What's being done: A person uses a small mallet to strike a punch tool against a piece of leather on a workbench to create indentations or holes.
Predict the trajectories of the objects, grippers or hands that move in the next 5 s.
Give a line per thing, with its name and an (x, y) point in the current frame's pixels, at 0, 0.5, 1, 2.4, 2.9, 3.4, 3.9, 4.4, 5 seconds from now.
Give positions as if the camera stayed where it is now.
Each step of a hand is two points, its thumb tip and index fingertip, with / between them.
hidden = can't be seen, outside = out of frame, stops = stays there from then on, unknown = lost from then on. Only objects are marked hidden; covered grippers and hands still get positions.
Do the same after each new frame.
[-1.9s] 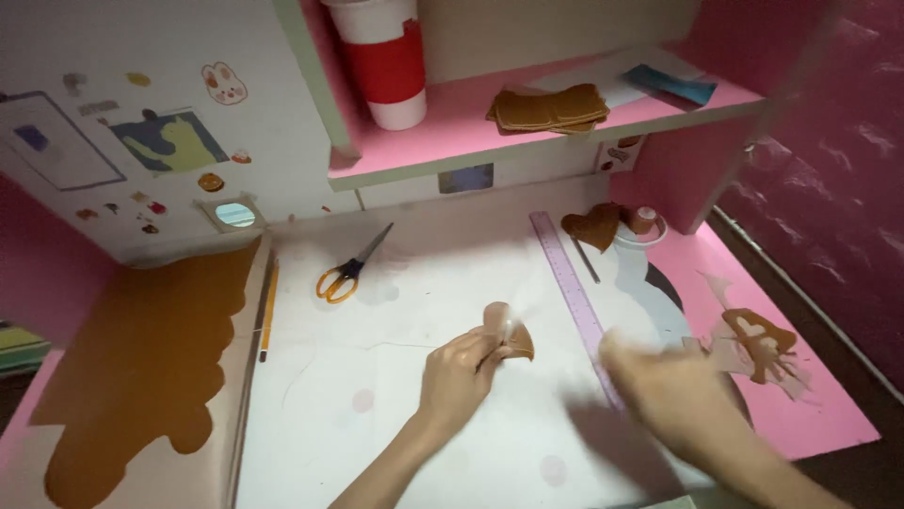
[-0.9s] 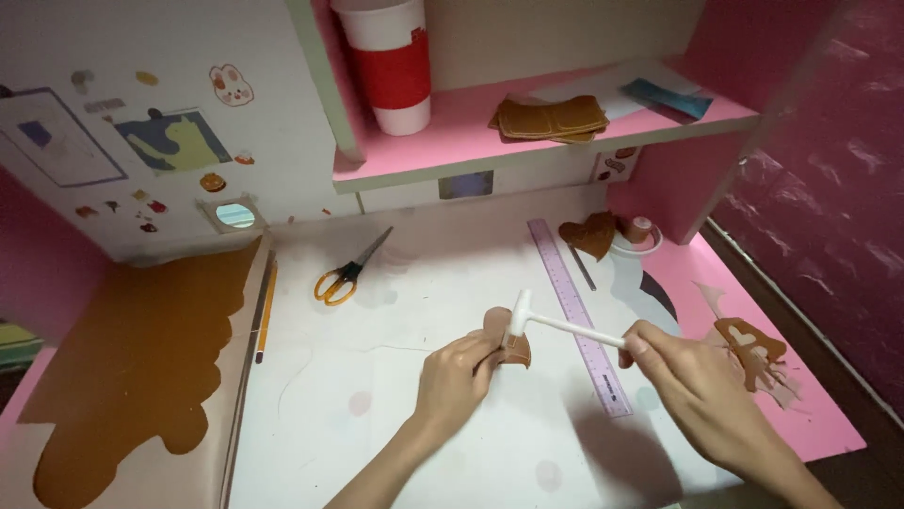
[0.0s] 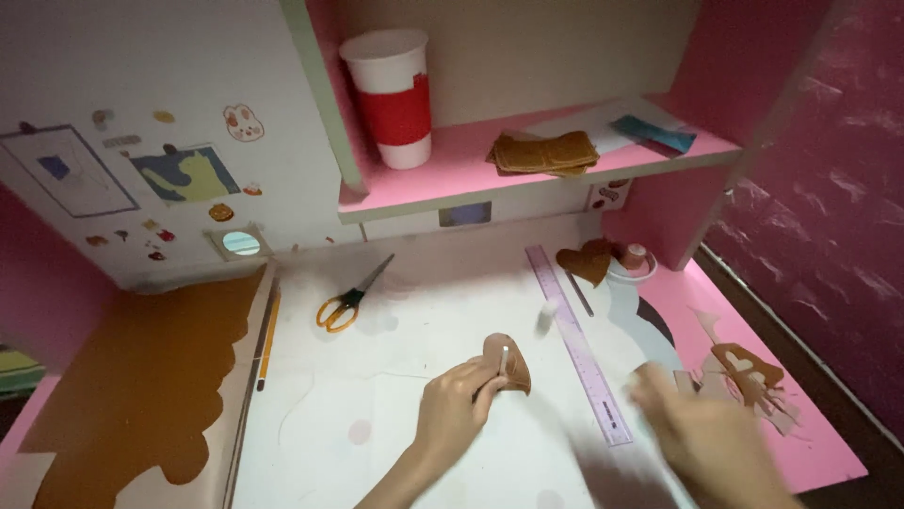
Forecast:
small white mallet: (596, 351) (628, 307) (631, 315) (443, 277) (436, 283) (444, 285) (433, 287) (460, 297) (452, 316)
thin metal punch: (503, 361) (498, 350) (431, 323) (462, 334) (462, 339) (464, 342) (452, 335) (448, 327) (442, 330)
brown leather heart piece: (507, 365) (505, 355) (466, 349) (466, 349) (457, 348) (456, 352) (464, 351) (450, 336) (447, 339)
left hand: (500, 374)/(494, 385) (495, 373)/(489, 383) (441, 329)/(453, 333) (454, 358)/(452, 355) unknown
right hand: (632, 398)/(645, 390) (659, 374)/(665, 364) (670, 362)/(682, 414) (456, 292)/(452, 314) (465, 294)/(447, 305) (467, 297)/(457, 307) (447, 322)/(457, 324) (469, 347)/(486, 337) (469, 353)/(487, 344)

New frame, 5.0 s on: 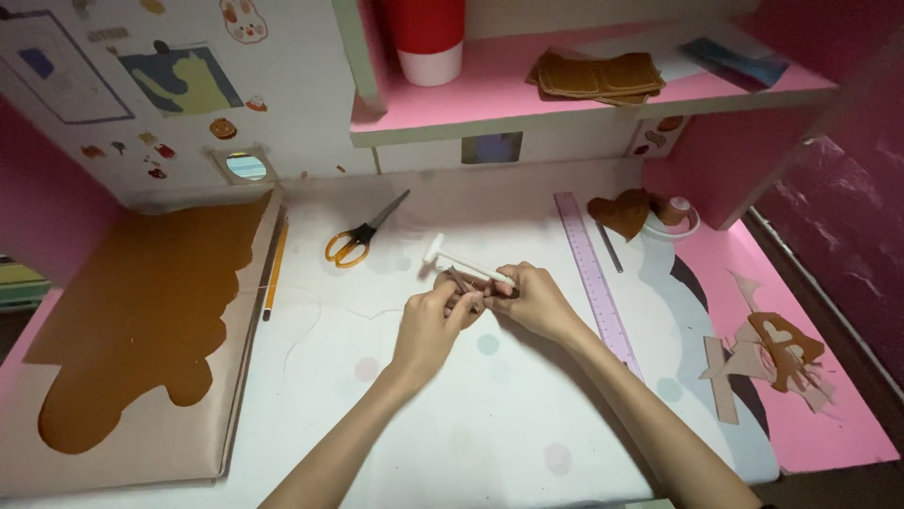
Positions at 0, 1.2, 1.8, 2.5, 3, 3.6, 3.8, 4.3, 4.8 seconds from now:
small white mallet: (470, 269) (470, 269) (570, 242) (542, 299) (618, 255) (619, 256) (601, 238) (550, 303) (529, 327)
thin metal punch: (459, 283) (467, 285) (476, 287) (486, 291) (486, 290) (484, 292) (482, 292) (482, 293) (483, 302)
brown leather heart piece: (463, 293) (463, 290) (466, 285) (494, 296) (492, 294) (490, 300) (490, 298) (491, 299) (494, 292)
left hand: (479, 294)/(463, 309) (486, 297)/(471, 315) (484, 299)/(477, 312) (482, 304)/(471, 322) (483, 305)/(476, 322) (483, 310)/(474, 326) (486, 311)/(473, 328) (486, 310)/(472, 325) (475, 314)/(466, 323)
right hand: (486, 309)/(506, 302) (486, 312)/(508, 303) (612, 264)/(604, 305) (581, 325)/(597, 352) (615, 321)/(620, 342) (602, 317)/(609, 312) (606, 305)/(614, 314) (583, 324)/(599, 320) (570, 339)/(583, 344)

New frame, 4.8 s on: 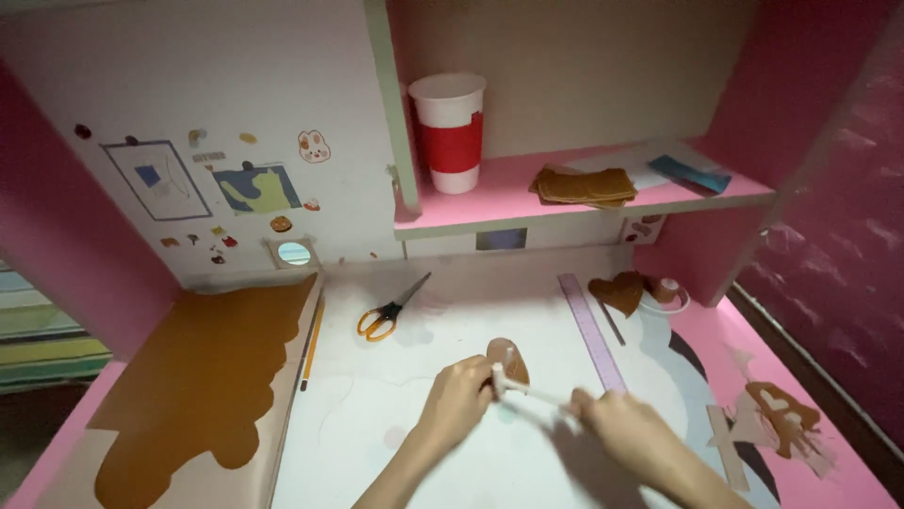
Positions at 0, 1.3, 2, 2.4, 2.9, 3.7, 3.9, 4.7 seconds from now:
small white mallet: (541, 396) (506, 326) (499, 339) (503, 335) (503, 336) (501, 339) (541, 322) (574, 336)
thin metal punch: (499, 373) (497, 364) (485, 356) (488, 359) (491, 362) (497, 362) stops
left hand: (492, 384)/(483, 393) (507, 382)/(503, 382) (496, 373)/(487, 384) (499, 375)/(492, 384) (501, 375)/(495, 385) (506, 374)/(498, 387) (504, 377)/(494, 390) (502, 377)/(496, 394)
right hand: (578, 406)/(590, 411) (519, 385)/(523, 377) (507, 381)/(517, 383) (509, 383)/(524, 381) (510, 382)/(526, 381) (509, 384)/(525, 382) (543, 354)/(549, 368) (609, 389)/(614, 397)

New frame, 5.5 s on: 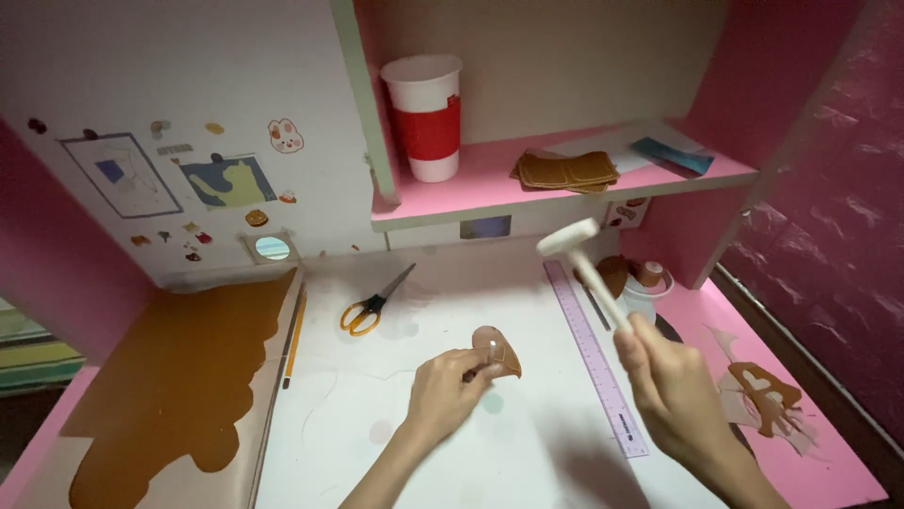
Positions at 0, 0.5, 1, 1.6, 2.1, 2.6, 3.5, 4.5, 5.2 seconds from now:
small white mallet: (597, 287) (533, 373) (570, 306) (530, 365) (582, 290) (533, 352) (591, 277) (502, 302) (488, 314)
thin metal punch: (490, 355) (484, 351) (485, 346) (483, 358) (487, 350) (487, 351) (453, 335) (478, 354) (465, 341)
brown leather heart piece: (497, 352) (499, 348) (493, 350) (497, 351) (494, 353) (497, 352) (478, 355) (489, 345) (488, 346)
left hand: (491, 370)/(481, 384) (484, 362)/(471, 380) (483, 363)/(475, 381) (484, 367)/(480, 376) (486, 369)/(478, 381) (484, 368)/(481, 376) (469, 342)/(472, 355) (491, 362)/(489, 371) (478, 356)/(466, 374)
right hand: (626, 334)/(631, 362) (566, 380)/(579, 396) (601, 356)/(606, 373) (565, 384)/(581, 384) (605, 347)/(610, 370) (563, 375)/(584, 387) (614, 309)/(623, 357) (509, 359)/(519, 356) (498, 368)/(516, 359)

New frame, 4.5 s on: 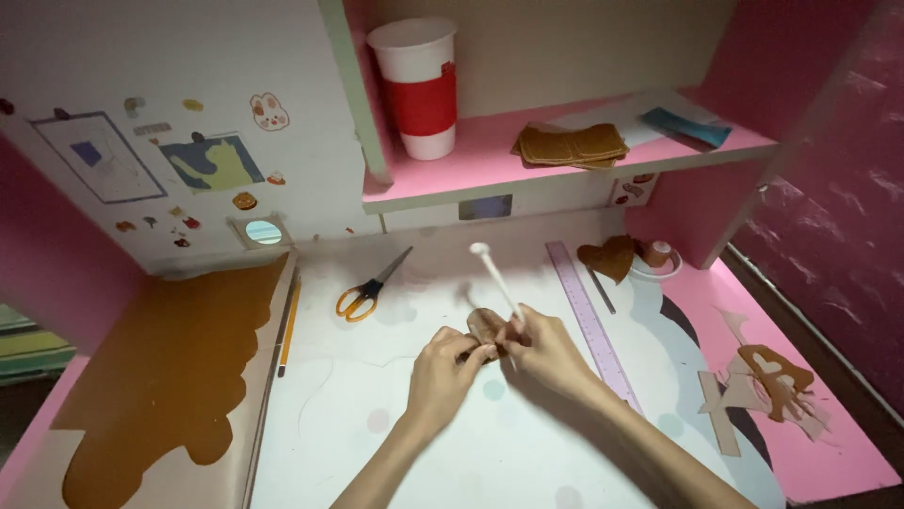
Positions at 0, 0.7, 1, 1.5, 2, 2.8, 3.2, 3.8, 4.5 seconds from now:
small white mallet: (501, 286) (487, 299) (489, 298) (489, 301) (488, 300) (489, 302) (524, 284) (574, 298) (540, 336)
thin metal punch: (477, 341) (464, 327) (473, 332) (475, 333) (476, 335) (479, 335) (493, 334) (489, 333) (489, 341)
left hand: (491, 349)/(488, 358) (477, 342)/(464, 361) (484, 346)/(475, 360) (488, 347)/(477, 360) (488, 347)/(476, 364) (488, 349)/(479, 360) (498, 351)/(487, 363) (491, 350)/(477, 367) (492, 354)/(483, 360)
right hand: (509, 345)/(520, 342) (498, 354)/(516, 345) (501, 352)/(516, 343) (504, 351)/(517, 344) (503, 352)/(516, 344) (501, 352)/(518, 344) (544, 309)/(555, 346) (603, 341)/(608, 360) (581, 360)/(602, 360)

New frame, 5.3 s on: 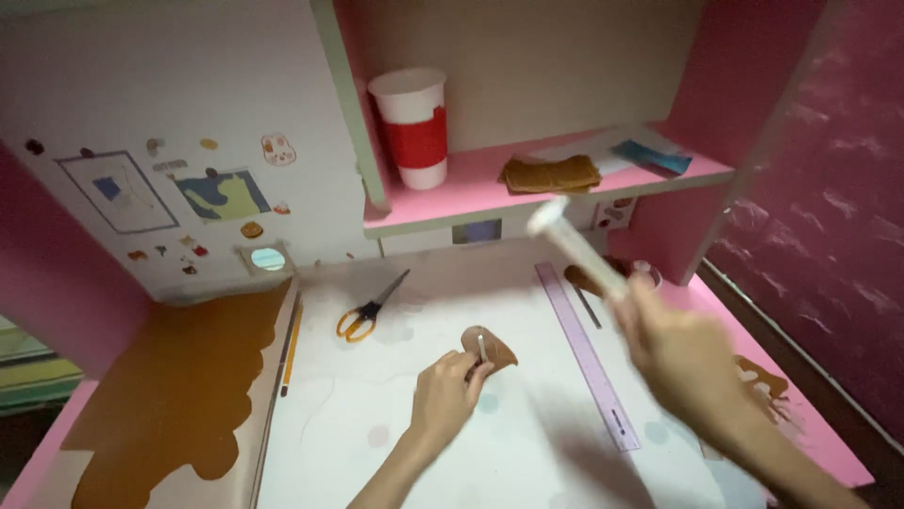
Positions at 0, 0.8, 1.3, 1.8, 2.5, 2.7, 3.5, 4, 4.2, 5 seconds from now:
small white mallet: (588, 260) (526, 312) (516, 333) (518, 343) (524, 346) (530, 332) (538, 368) (576, 272) (539, 366) (596, 270)
thin metal punch: (482, 349) (483, 355) (484, 354) (483, 357) (483, 359) (483, 355) (482, 351) (484, 356) (483, 354) (442, 339)
brown leather heart piece: (489, 349) (487, 353) (487, 352) (487, 353) (485, 354) (484, 353) (484, 348) (486, 352) (487, 353) (471, 365)
left hand: (486, 371)/(472, 387) (486, 371)/(472, 374) (486, 369)/(475, 355) (485, 372)/(476, 379) (482, 374)/(472, 383) (486, 368)/(471, 384) (484, 368)/(472, 385) (485, 368)/(474, 384) (485, 368)/(475, 382) (456, 341)/(459, 354)
right hand: (611, 323)/(627, 319) (564, 329)/(584, 351) (549, 342)/(571, 370) (548, 345)/(567, 372) (559, 354)/(560, 375) (559, 343)/(572, 370) (575, 383)/(595, 388) (616, 327)/(616, 330) (582, 384)/(588, 375) (610, 309)/(617, 328)

